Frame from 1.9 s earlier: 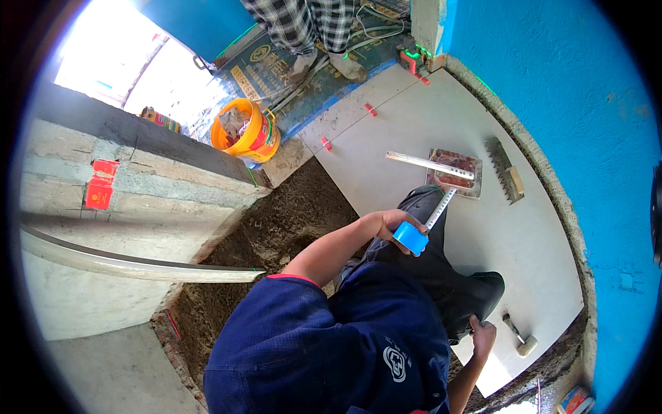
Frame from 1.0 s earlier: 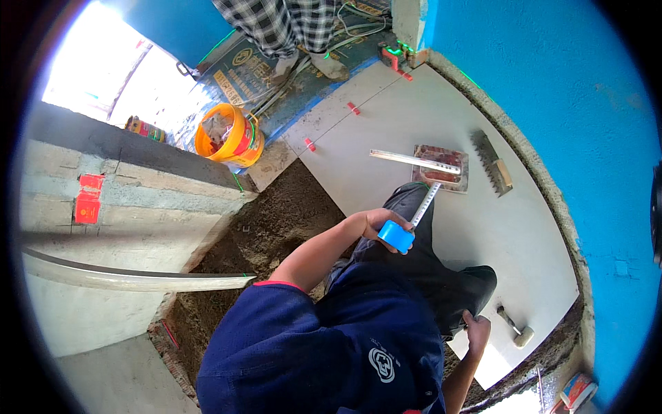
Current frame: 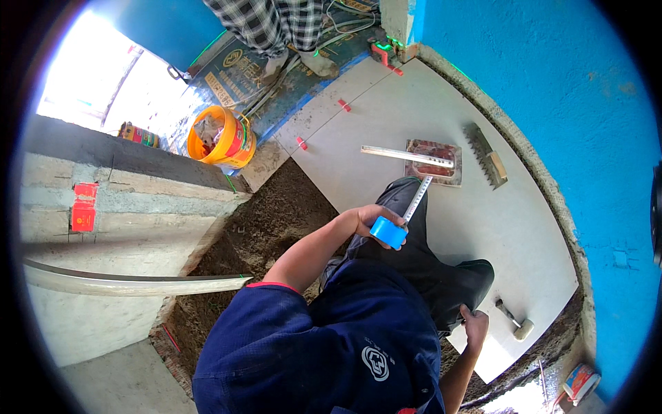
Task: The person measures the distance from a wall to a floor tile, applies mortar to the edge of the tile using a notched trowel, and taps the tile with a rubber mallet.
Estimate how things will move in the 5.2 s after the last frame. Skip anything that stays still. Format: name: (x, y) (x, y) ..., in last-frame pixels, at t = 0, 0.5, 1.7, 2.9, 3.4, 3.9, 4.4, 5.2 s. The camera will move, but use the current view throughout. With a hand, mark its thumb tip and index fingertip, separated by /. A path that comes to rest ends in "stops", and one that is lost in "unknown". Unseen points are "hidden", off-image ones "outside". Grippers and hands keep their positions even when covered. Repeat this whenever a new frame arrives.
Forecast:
blue tape measure: (388, 232) (388, 232) (387, 231) (374, 226) (374, 222) (376, 223) (373, 223) (381, 225)

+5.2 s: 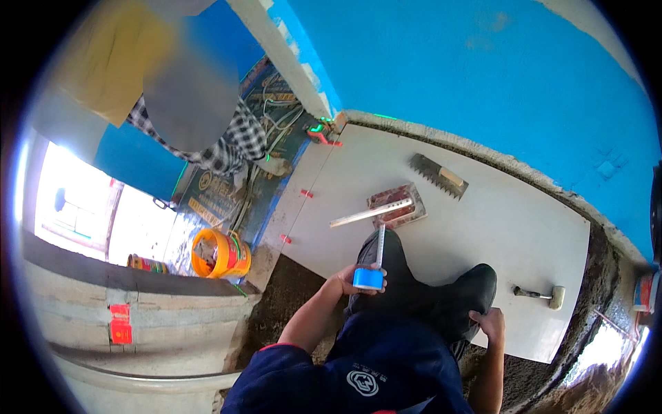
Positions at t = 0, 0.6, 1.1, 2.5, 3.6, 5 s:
blue tape measure: (368, 278) (333, 252) (323, 211) (323, 206) stops
notched trowel with wooden handle: (440, 176) (440, 176) (440, 176) (389, 144) outside (525, 369)
left hand: (372, 264)/(383, 273) (326, 249)/(334, 247) (320, 209)/(315, 209) (356, 189)/(338, 185) (326, 194)/(324, 193) (353, 224)/(346, 215)
right hand: (472, 315)/(483, 318) (477, 317)/(486, 326) (482, 231)/(493, 220) (400, 141)/(401, 137) outside (509, 384)/(518, 382)

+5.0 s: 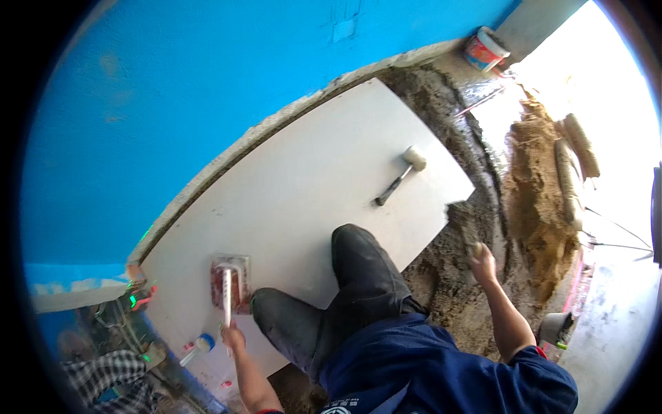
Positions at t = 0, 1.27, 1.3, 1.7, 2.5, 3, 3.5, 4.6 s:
notched trowel with wooden handle: (465, 233) (158, 251) (155, 252) (147, 262) (162, 251) (154, 254) (170, 239) (149, 263)
reddish tile beater with white pipe handle: (230, 287) (237, 343) stops
left hand: (232, 322)/(222, 322) (211, 287)/(202, 304) stops
right hand: (470, 257)/(475, 245) (172, 238)/(176, 234) (169, 239)/(172, 235) (156, 252)/(160, 248) (181, 237)/(183, 232) (167, 242)/(164, 235) (189, 218)/(186, 215) (160, 248)/(158, 245)

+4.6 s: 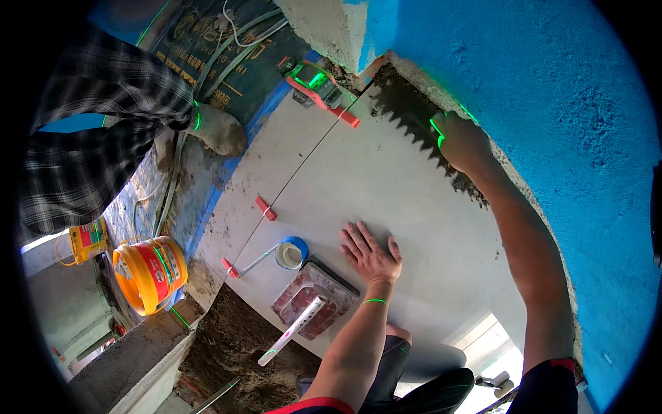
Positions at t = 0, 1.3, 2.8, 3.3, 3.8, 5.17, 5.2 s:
notched trowel with wooden handle: (424, 126) (424, 114) (412, 143) (419, 126) (428, 128) (456, 152) (458, 152)
right hand: (444, 132)/(446, 125) (452, 117)/(441, 107) (425, 155)/(433, 145) (438, 137)/(439, 126) (451, 136)/(446, 129) (479, 166)/(483, 161) (480, 167)/(484, 162)

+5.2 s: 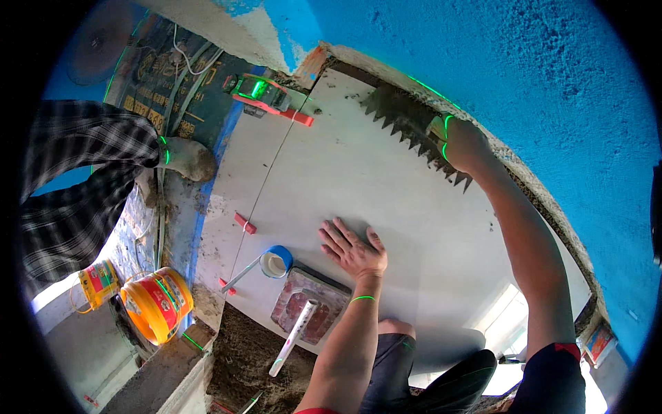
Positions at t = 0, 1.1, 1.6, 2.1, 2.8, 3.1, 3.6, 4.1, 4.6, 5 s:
notched trowel with wooden handle: (418, 129) (466, 165) (454, 153) (489, 181) (461, 159) (453, 168) (421, 145) (415, 129) (333, 143) (464, 189)
right hand: (444, 139)/(448, 132) (492, 176)/(495, 168) (483, 168)/(484, 155) (514, 195)/(519, 189) (493, 181)/(497, 168) (480, 186)/(486, 174) (449, 163)/(456, 148) (443, 145)/(445, 136) (360, 170)/(358, 167) (476, 220)/(478, 208)

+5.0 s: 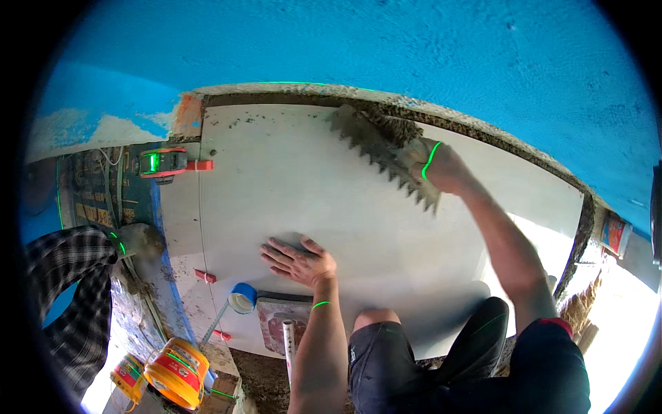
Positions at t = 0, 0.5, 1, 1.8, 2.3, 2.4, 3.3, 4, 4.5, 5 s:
notched trowel with wooden handle: (386, 153) (419, 163) (431, 140) (422, 138) (440, 140) (457, 147) (443, 179) (495, 165) (497, 163) (533, 211)
left hand: (302, 236)/(267, 241) (299, 235)/(266, 240) (301, 236)/(267, 239) (303, 235)/(269, 238) (302, 235)/(268, 238) (302, 235)/(267, 239) (295, 233)/(262, 237) (291, 234)/(260, 237) (291, 233)/(260, 237) (280, 235)/(251, 237)
right hand: (412, 179)/(410, 166) (455, 168)/(463, 158) (464, 152)/(463, 134) (458, 150)/(465, 141) (474, 154)/(481, 144) (487, 160)/(494, 152) (469, 196)/(467, 185) (519, 178)/(519, 158) (517, 171)/(520, 159) (548, 230)/(551, 220)

